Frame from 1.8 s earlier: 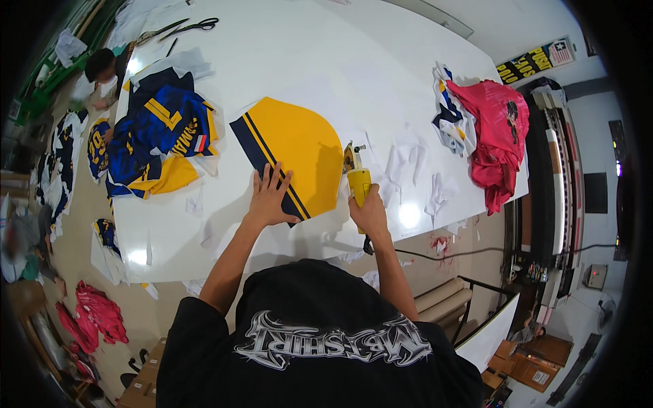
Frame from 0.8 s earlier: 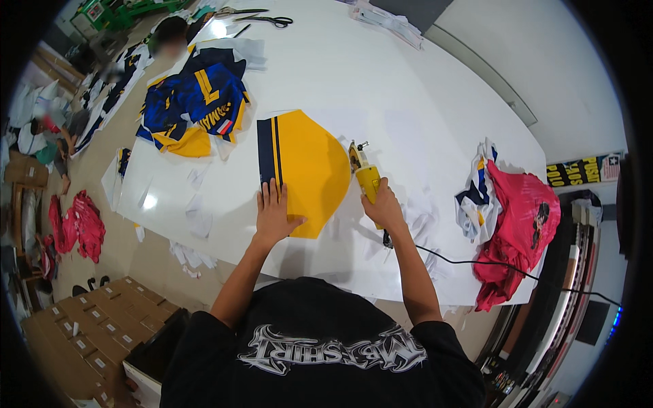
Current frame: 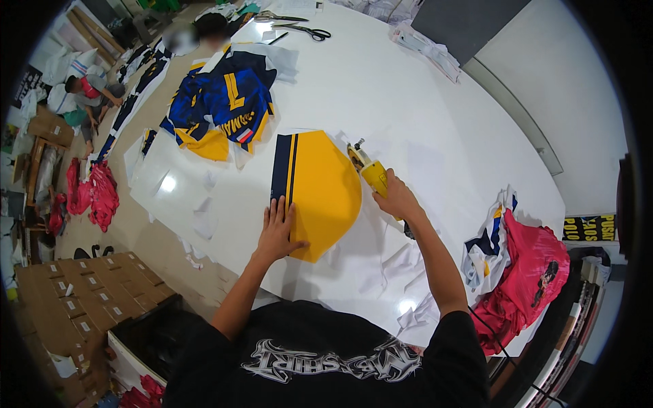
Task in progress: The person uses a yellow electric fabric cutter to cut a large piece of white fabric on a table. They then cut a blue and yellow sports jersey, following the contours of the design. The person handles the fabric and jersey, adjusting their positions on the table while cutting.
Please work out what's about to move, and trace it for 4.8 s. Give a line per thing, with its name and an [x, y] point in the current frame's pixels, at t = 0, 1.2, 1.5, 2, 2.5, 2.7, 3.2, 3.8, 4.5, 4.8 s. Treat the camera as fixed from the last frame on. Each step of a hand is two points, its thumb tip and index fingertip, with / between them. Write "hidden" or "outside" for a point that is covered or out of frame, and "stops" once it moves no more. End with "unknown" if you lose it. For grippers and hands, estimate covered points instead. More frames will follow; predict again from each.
yellow electric fabric cutter: [373, 174] [347, 137] [380, 187] [348, 262] [340, 244] [336, 237] [321, 206] [317, 193] [362, 252] [377, 286]
yellow sleeve piece with navy stripes: hidden [305, 205] [268, 218] [262, 219] [264, 221] [264, 221] [266, 221] [268, 221] [279, 224] [195, 122]
right hand: [376, 195]/[387, 178] [346, 155]/[362, 145] [377, 202]/[392, 195] [353, 276]/[367, 259] unknown

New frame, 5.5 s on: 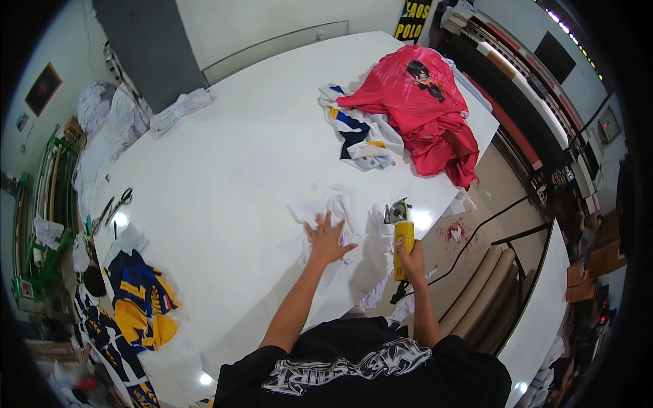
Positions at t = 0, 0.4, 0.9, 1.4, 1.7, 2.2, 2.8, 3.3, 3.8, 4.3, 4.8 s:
yellow electric fabric cutter: [404, 236] [407, 210] [401, 207] stops
white fabric scraps: [329, 212] [295, 277] hidden hidden hidden hidden hidden hidden hidden hidden hidden
blue and yellow jersey print on white fabric: [357, 133] [357, 133] [355, 131] [289, 197] [298, 308] [260, 226] [188, 197] [269, 243] [290, 210] [253, 160] [280, 152]
navy rectangular fabric panel: hidden hidden hidden hidden hidden hidden hidden hidden hidden [170, 319] [173, 235]
left hand: [352, 242]/[339, 220] [289, 310]/[287, 303] [280, 373]/[276, 378] [247, 250]/[235, 239] [254, 295]/[247, 285] [191, 314]/[196, 313] [22, 294]/[19, 284] [311, 257]/[288, 247] [155, 277]/[150, 282] [53, 238]/[48, 235] [142, 145]/[127, 139]
right hand: [398, 244]/[407, 245] [402, 219]/[401, 225] [383, 149]/[396, 143] [289, 260]/[281, 245] [314, 282]/[304, 284] [307, 11]/[284, 11] [416, 2]/outside [341, 112]/[337, 110] [416, 42]/[411, 36] [413, 7]/[422, 6] [380, 21]/[387, 10]

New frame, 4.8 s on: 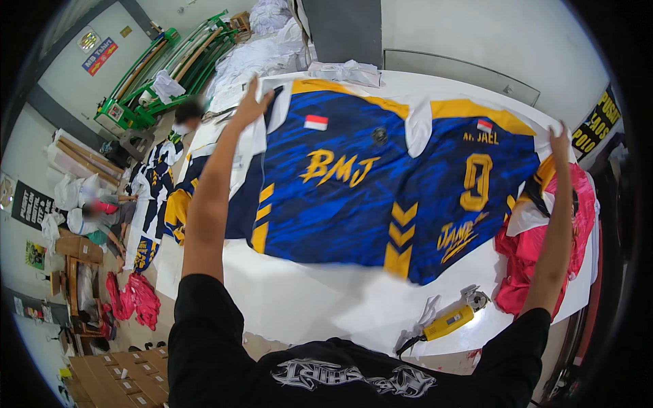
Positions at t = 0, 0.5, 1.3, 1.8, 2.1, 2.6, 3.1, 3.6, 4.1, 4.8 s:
yellow electric fabric cutter: [454, 319] [454, 319] [454, 319] [453, 313] [457, 309] [360, 336] [317, 332] [307, 325] [304, 323] [304, 303]
blue and yellow jersey print on white fabric: [393, 184] [389, 183] [390, 201] [394, 209] stops
navy rectangular fabric panel: [250, 189] [271, 170] [280, 198] [287, 215] stops
left hand: [271, 95]/[261, 81] [311, 247]/[303, 227] [264, 256]/[242, 241] [258, 274]/[259, 268] [190, 372]/[181, 375] [149, 394]/[143, 394] [125, 402]/[122, 396] [240, 280]/[236, 266] [248, 292]/[240, 276] [246, 292]/[240, 277]
right hand: [551, 124]/[562, 116] [399, 241]/[400, 223] [393, 278]/[401, 257] [463, 305]/[467, 317] [465, 300]/[460, 309] [364, 343]/[367, 337] [314, 345]/[336, 338] [304, 336]/[325, 333] [302, 334]/[321, 332] [304, 317]/[323, 315]

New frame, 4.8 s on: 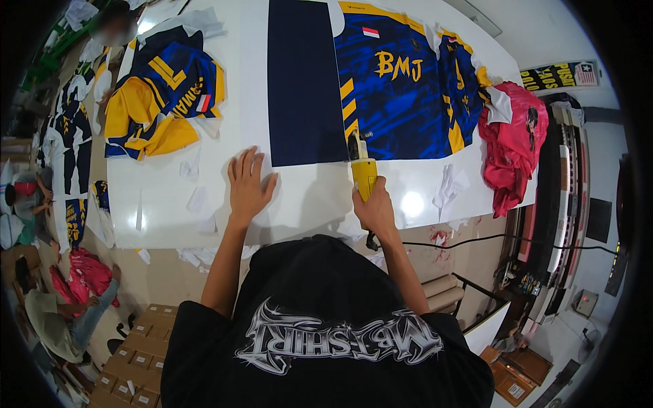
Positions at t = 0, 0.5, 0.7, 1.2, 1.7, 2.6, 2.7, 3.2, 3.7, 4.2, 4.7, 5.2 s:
yellow electric fabric cutter: [363, 171] [363, 141] [361, 126] [357, 91] [353, 60] [346, 18] [345, 12] [355, 2] [418, 61] [414, 131] [382, 190] [382, 198]
navy rectangular fabric panel: [305, 84] [305, 84] [305, 84] [305, 84] [305, 84] [305, 84] [305, 84] [297, 89] [271, 123] [263, 152] [260, 168] [264, 166]
left hand: [273, 175]/[262, 156] [273, 176]/[262, 157] [273, 177]/[262, 158] [275, 180]/[262, 159] [275, 182]/[263, 162] [275, 186]/[264, 167] [276, 187]/[264, 168] [266, 200]/[251, 184] [299, 144]/[265, 123] [288, 162]/[251, 134] [284, 193]/[246, 161] [292, 193]/[258, 159]
right hand: [356, 190]/[374, 185] [356, 158]/[373, 154] [355, 145]/[372, 141] [351, 109]/[370, 105] [348, 76]/[367, 73] [340, 28]/[361, 26] [339, 23]/[361, 21] [348, 9]/[364, 9] [419, 62]/[416, 64] [420, 138]/[409, 131] [386, 207]/[388, 187] [385, 216]/[389, 196]

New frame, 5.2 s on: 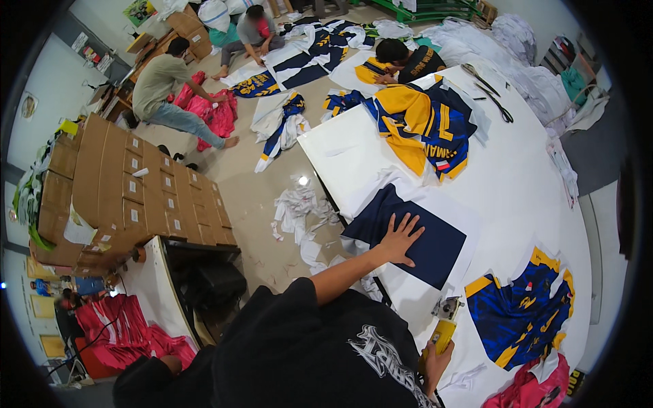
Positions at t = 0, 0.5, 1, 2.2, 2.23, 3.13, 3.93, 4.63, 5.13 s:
yellow electric fabric cutter: [443, 333] [444, 328] [436, 336] [441, 308] [441, 307] [473, 249] [471, 375] [442, 386] [452, 356]
navy rectangular fabric panel: [408, 237] [404, 234] [400, 232] [400, 238] [401, 237] [401, 240] [413, 238] [442, 278] [474, 184]
right hand: [431, 344]/[445, 337] [431, 342]/[446, 336] [422, 349]/[441, 344] [427, 319]/[447, 318] [428, 318]/[448, 317] [460, 262]/[475, 263] [460, 379]/[464, 378] [433, 388]/[436, 390] [443, 356]/[450, 359]

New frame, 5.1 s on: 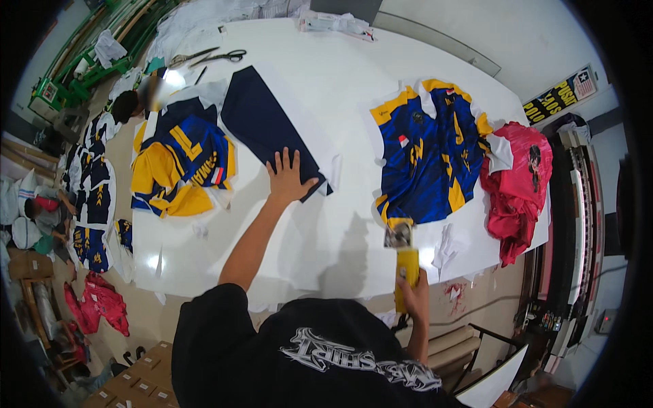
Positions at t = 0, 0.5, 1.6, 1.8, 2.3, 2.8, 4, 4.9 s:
yellow electric fabric cutter: [407, 265] [345, 214] [361, 271] [360, 269] [352, 250] [338, 213] [300, 125] [282, 83]
navy rectangular fabric panel: [269, 131] [270, 164] [276, 182] [277, 185] [279, 187] [278, 185] [276, 180] [277, 179]
left hand: [313, 178]/[290, 149] [284, 249]/[277, 207] unknown
right hand: [399, 277]/[409, 267] [346, 234]/[360, 220] [359, 292]/[375, 274] [358, 289]/[374, 271] [352, 270]/[367, 251] [339, 234]/[354, 218] [302, 143]/[316, 131] [282, 99]/[298, 87]

